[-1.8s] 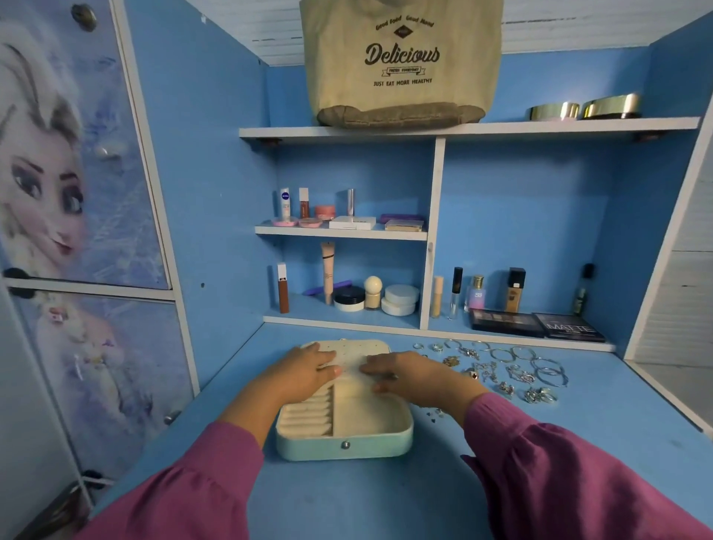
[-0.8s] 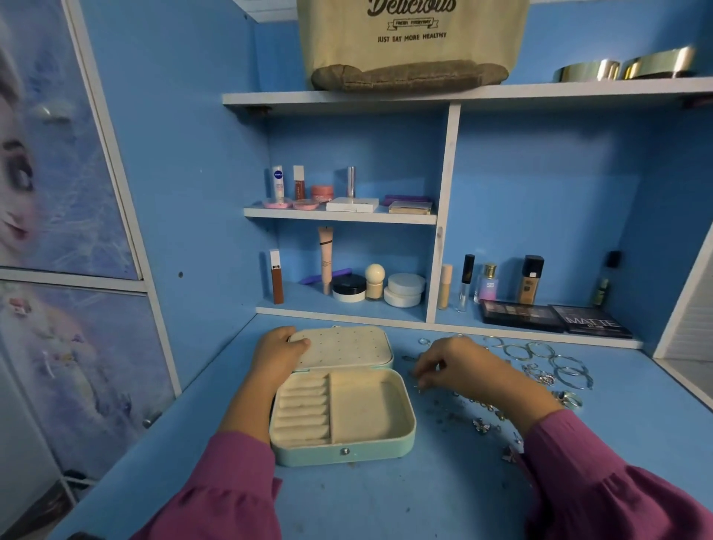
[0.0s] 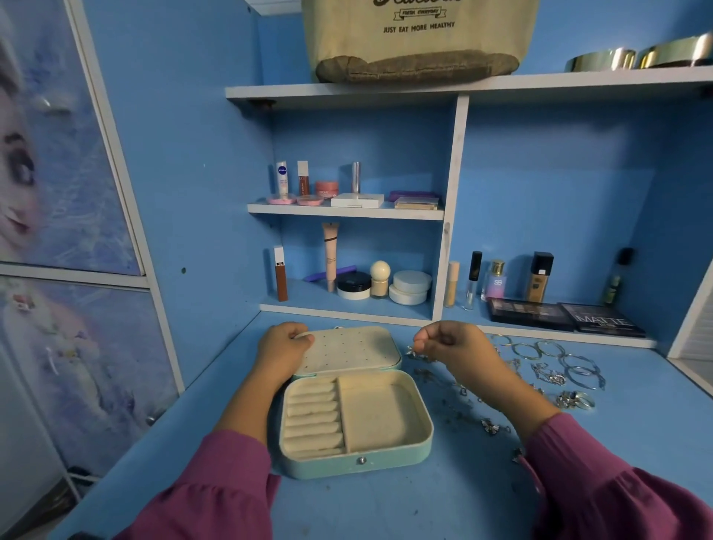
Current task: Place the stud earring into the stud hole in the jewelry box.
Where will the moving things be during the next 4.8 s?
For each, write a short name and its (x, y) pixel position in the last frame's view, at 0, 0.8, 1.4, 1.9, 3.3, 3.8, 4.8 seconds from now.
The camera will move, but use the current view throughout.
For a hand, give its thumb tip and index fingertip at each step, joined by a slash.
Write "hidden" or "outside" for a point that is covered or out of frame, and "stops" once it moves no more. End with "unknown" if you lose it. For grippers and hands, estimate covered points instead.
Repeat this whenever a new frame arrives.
mint green jewelry box: (353, 401) (354, 397) (338, 396) (339, 398) (351, 383) (347, 357) (347, 369)
silver star stud earring: (411, 353) (369, 360) (299, 321) (305, 316) (301, 307) (303, 301) hidden
left hand: (309, 336)/(306, 327) (295, 317)/(306, 308) (290, 313)/(301, 305) (298, 308)/(303, 305) (298, 303)/(300, 300) (297, 297)/(301, 297) (299, 377)/(301, 372)
right hand: (415, 344)/(414, 346) (374, 351)/(370, 354) (303, 311)/(298, 312) (309, 304)/(305, 308) (402, 368)/(410, 381) (401, 346)/(413, 363) (467, 377)/(463, 376)

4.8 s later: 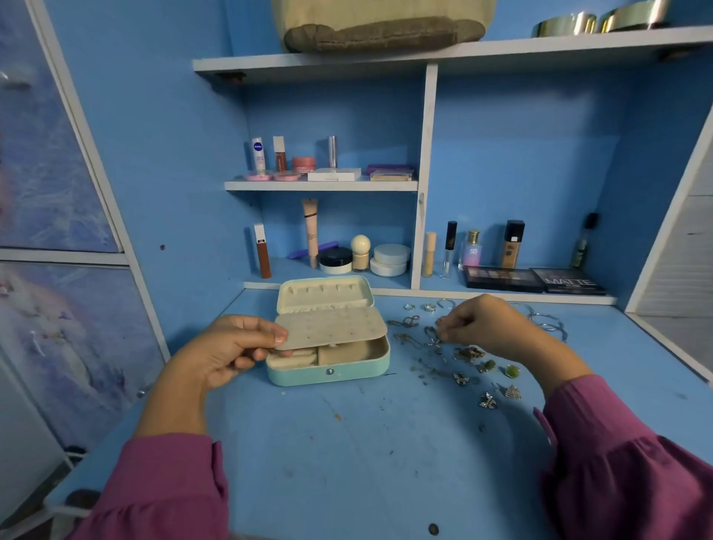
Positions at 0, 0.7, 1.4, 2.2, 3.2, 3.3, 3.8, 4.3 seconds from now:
tiny earring back: hidden hidden hidden hidden (344, 318) (314, 322) (284, 331) (284, 334)
right hand: (440, 336)/(437, 335) (419, 353)/(417, 354) (418, 353)/(425, 357) (417, 352)/(432, 362) (343, 320)/(340, 316) (314, 323)/(312, 321) (280, 325)/(281, 329) (281, 330)/(281, 331)

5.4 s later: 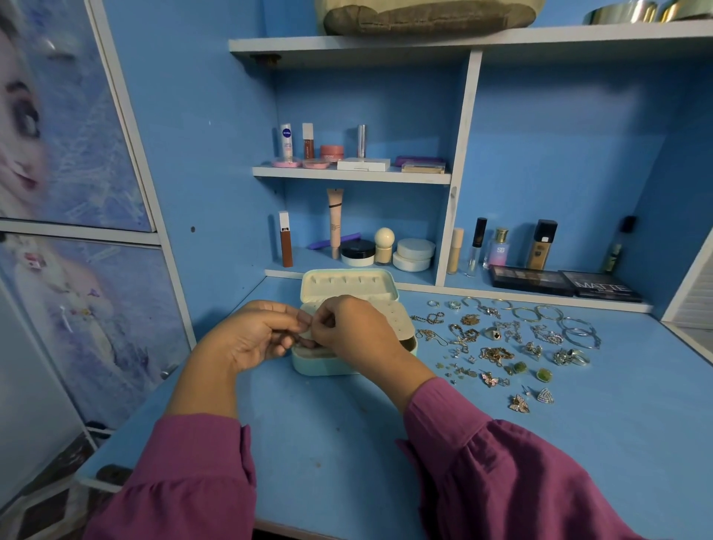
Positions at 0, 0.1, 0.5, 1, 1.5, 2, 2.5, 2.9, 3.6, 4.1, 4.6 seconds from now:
silver star stud earring: hidden hidden hidden hidden hidden hidden hidden hidden (358, 290) (317, 275) (313, 270)
left hand: (303, 331)/(312, 325) (304, 331)/(312, 325) (305, 333)/(313, 326) (301, 322)/(313, 321) (309, 282)/(312, 280) (304, 279)/(305, 277) (302, 289)/(306, 280) stops
right hand: (311, 327)/(313, 332) (313, 329)/(314, 333) (308, 315)/(318, 320) (329, 315)/(325, 323) (419, 306)/(423, 321) (409, 329)/(414, 334) (460, 334)/(459, 336) (462, 338)/(462, 339) (362, 289)/(358, 290) (324, 266)/(320, 268) (320, 262)/(320, 259)

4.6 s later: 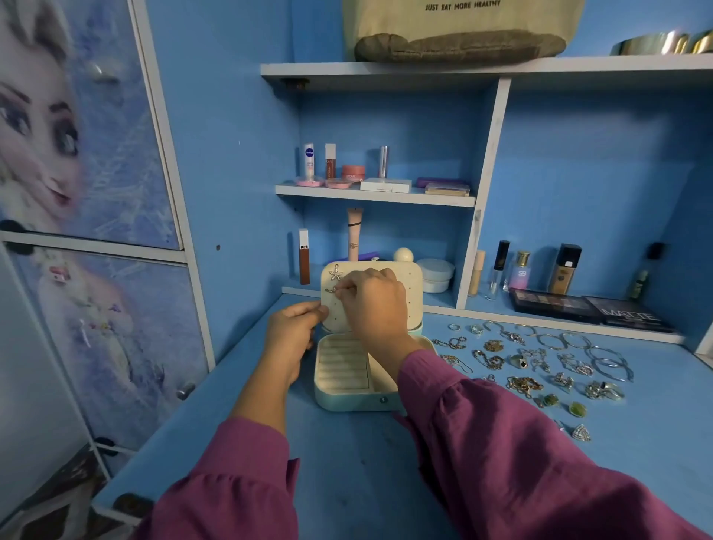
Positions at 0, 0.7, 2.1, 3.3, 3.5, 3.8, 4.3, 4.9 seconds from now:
mint green jewelry box: (362, 340) (361, 343) (383, 357) (383, 357) (381, 357) stops
tiny earring back: hidden hidden hidden (436, 326) (374, 330) (341, 337) stops
left hand: (326, 309)/(327, 300) (319, 292)/(323, 297) (334, 344)/(338, 341) stops
right hand: (342, 283)/(342, 279) (346, 302)/(359, 273) (446, 356)/(445, 361) (437, 323)/(432, 328) (378, 325)/(379, 339) (339, 332)/(340, 346) (337, 330)/(342, 350) (336, 333)/(341, 340)

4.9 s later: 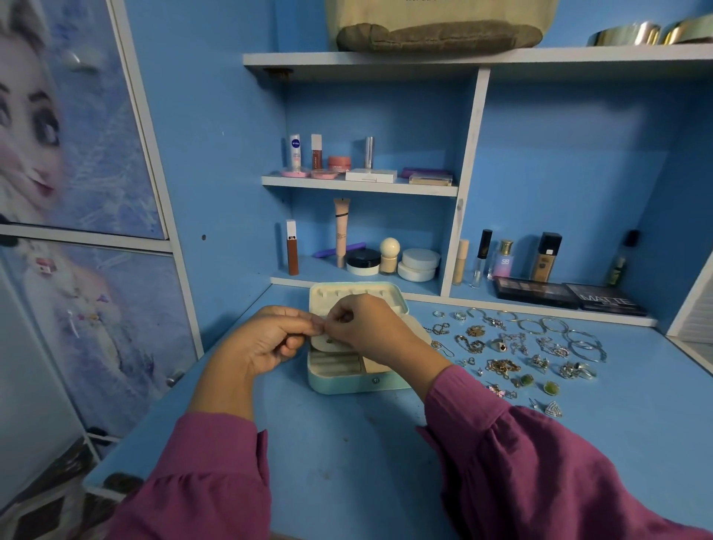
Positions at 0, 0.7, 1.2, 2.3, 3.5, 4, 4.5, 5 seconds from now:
left hand: (320, 334)/(326, 328) (317, 334)/(326, 327) (317, 333)/(326, 327) (318, 334)/(326, 328) (320, 331)/(326, 328) (318, 292)/(318, 289) (318, 279)/(325, 281) (317, 285)/(322, 281)
right hand: (321, 320)/(327, 326) (319, 320)/(324, 323) (319, 314)/(323, 319) (324, 319)/(325, 322) (337, 318)/(332, 323) (420, 322)/(420, 324) (420, 352)/(414, 341) (447, 328)/(441, 329)

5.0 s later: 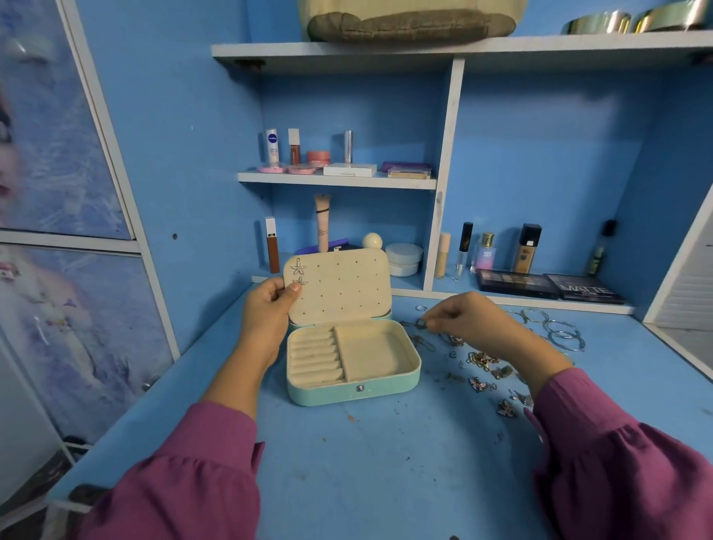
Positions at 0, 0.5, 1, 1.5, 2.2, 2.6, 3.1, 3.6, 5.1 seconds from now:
mint green jewelry box: (349, 331) (348, 331) (348, 331) (337, 333) (335, 333) (340, 332) (349, 332) (352, 346) (347, 351)
small stud earring: hidden hidden (382, 311) (303, 300) (304, 300) (302, 299) (300, 300) (302, 311) hidden
left hand: (295, 283)/(301, 278) (295, 287)/(298, 283) (293, 309)/(296, 295) (295, 309)/(296, 295) (304, 303)/(300, 296) (298, 298)/(297, 297) (282, 300)/(291, 302) (288, 310)/(293, 310) (298, 332)/(302, 323)
right hand: (428, 322)/(422, 323) (448, 347)/(452, 352) (387, 311)/(378, 311) (311, 294)/(302, 295) (310, 290)/(309, 289) (337, 308)/(333, 307) (429, 319)/(434, 319) (446, 343)/(444, 342) (332, 311)/(336, 320)

